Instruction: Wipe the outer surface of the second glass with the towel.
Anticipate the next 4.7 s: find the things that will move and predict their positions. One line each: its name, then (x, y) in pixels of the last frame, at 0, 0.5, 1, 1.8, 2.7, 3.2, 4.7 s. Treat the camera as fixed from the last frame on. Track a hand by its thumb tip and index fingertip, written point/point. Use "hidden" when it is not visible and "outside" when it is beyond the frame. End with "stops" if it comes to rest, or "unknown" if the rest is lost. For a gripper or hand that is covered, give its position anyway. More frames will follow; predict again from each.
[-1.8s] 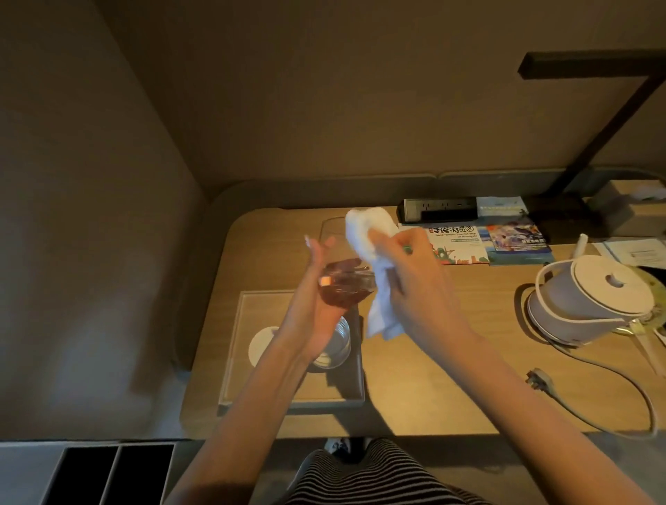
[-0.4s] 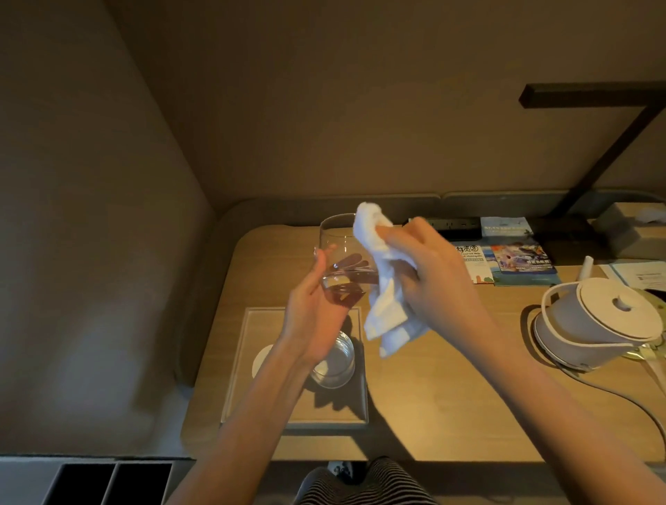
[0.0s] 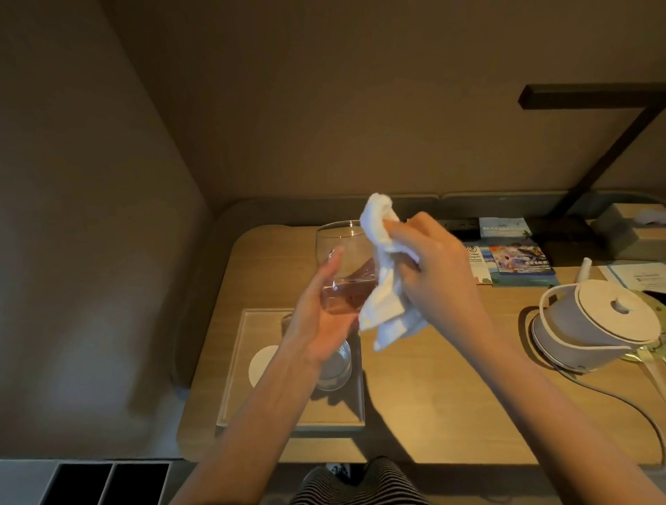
clear drinking glass: (347, 266) (348, 266) (342, 267) (339, 273) (353, 260) (359, 264) (353, 249)
white towel: (387, 273) (381, 293) (380, 282) (381, 302) (384, 299) (397, 272) (364, 289)
left hand: (349, 252)/(370, 255) (334, 252)/(344, 259) (335, 251)/(367, 257) (332, 258)/(349, 265) (339, 262)/(361, 260) (354, 243)/(377, 246) (341, 244)/(352, 249)
right hand: (403, 256)/(375, 233) (398, 277)/(367, 260) (401, 260)/(366, 248) (399, 278)/(357, 267) (397, 290)/(361, 277) (416, 250)/(381, 236) (378, 301)/(347, 288)

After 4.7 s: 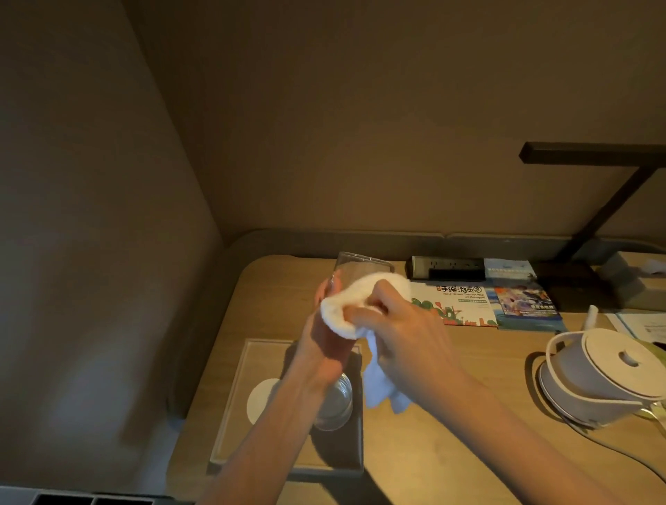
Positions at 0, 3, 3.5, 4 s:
clear drinking glass: (359, 286) (357, 333) (369, 351) (380, 306)
white towel: (369, 328) (390, 349) (382, 335) (394, 348)
left hand: (348, 282)/(358, 286) (307, 291)/(340, 293) (352, 310)/(367, 331) (331, 285)/(353, 276)
right hand: (382, 341)/(352, 326) (385, 352)/(384, 317) (383, 319)/(378, 309) (400, 323)/(396, 321)

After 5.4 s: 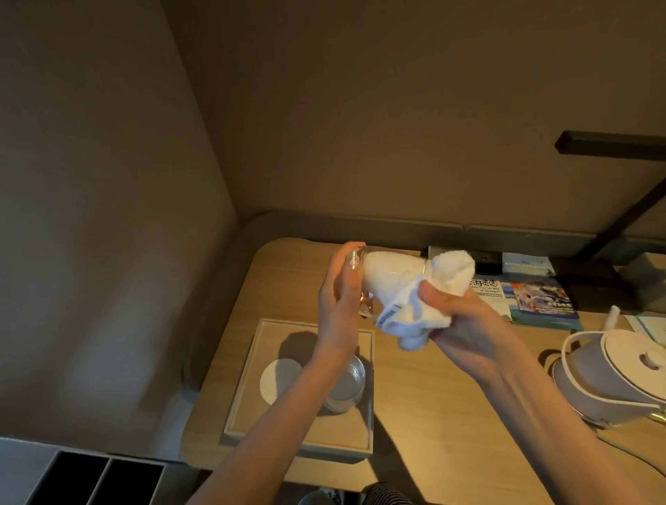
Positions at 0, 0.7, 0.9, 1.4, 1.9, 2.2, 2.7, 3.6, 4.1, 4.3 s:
clear drinking glass: (387, 282) (390, 285) (399, 263) (392, 283) (380, 291) (393, 297) (394, 286) (381, 254) (395, 279) (391, 273)
white towel: (416, 294) (420, 296) (436, 283) (428, 303) (428, 302) (424, 307) (442, 284) (448, 278) (437, 297) (434, 304)
left hand: (352, 258)/(363, 248) (366, 274)/(363, 238) (360, 265)/(365, 247) (383, 280)/(369, 255) (349, 240)/(377, 262) (358, 261)/(383, 284) (394, 311)/(363, 257) (374, 290)/(366, 274) (421, 325)/(389, 267) (422, 314)/(373, 242)
right hand: (422, 307)/(399, 284) (413, 310)/(399, 276) (398, 313)/(416, 264) (456, 312)/(416, 278) (389, 330)/(411, 293) (404, 308)/(408, 293) (411, 287)/(411, 271) (421, 293)/(412, 287) (485, 242)/(415, 247) (491, 256)/(416, 253)

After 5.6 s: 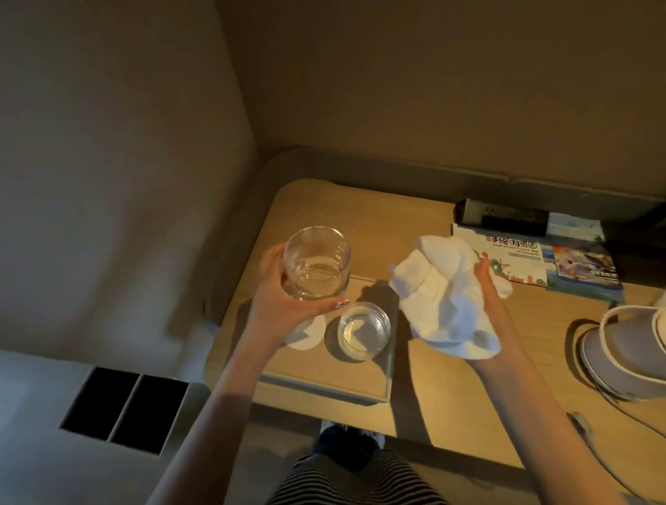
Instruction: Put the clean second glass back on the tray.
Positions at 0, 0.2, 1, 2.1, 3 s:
clear drinking glass: (316, 264) (293, 292) (305, 322) (301, 317) (299, 319)
white towel: (452, 299) (448, 302) (427, 344) (464, 344) (435, 357)
left hand: (344, 307)/(303, 245) (317, 331)/(289, 280) (314, 361)/(302, 304) (313, 355)/(297, 287) (285, 362)/(289, 294)

